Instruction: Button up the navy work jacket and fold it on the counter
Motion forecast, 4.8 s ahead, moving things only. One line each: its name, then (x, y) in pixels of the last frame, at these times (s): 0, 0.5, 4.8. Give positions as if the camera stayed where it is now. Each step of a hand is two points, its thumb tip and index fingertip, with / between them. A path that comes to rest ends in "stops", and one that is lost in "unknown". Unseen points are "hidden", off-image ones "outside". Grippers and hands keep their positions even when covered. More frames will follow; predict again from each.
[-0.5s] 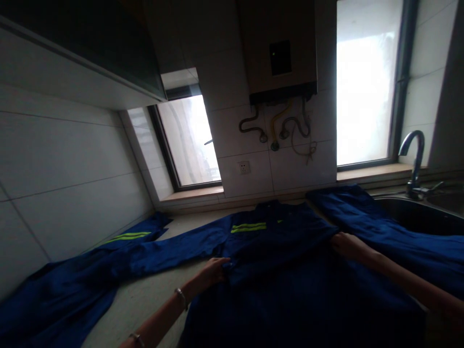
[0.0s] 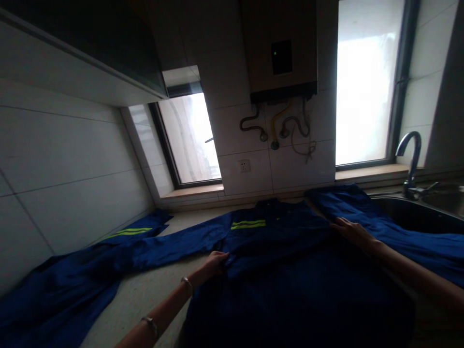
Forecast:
left hand: (232, 253)/(227, 260) (232, 261)/(228, 253) (227, 243)/(228, 240)

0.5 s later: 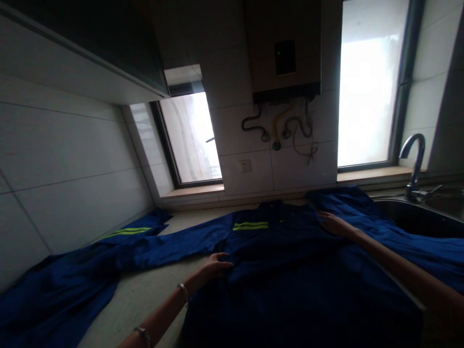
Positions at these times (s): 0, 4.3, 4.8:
left hand: (233, 262)/(228, 255) (228, 245)/(228, 241) (223, 243)/(227, 239)

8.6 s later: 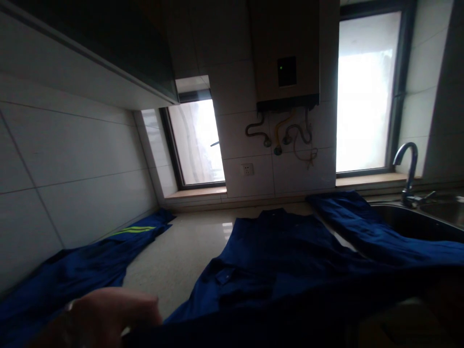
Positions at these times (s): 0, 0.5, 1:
navy work jacket with reflective stripes: hidden (285, 260) (282, 275)

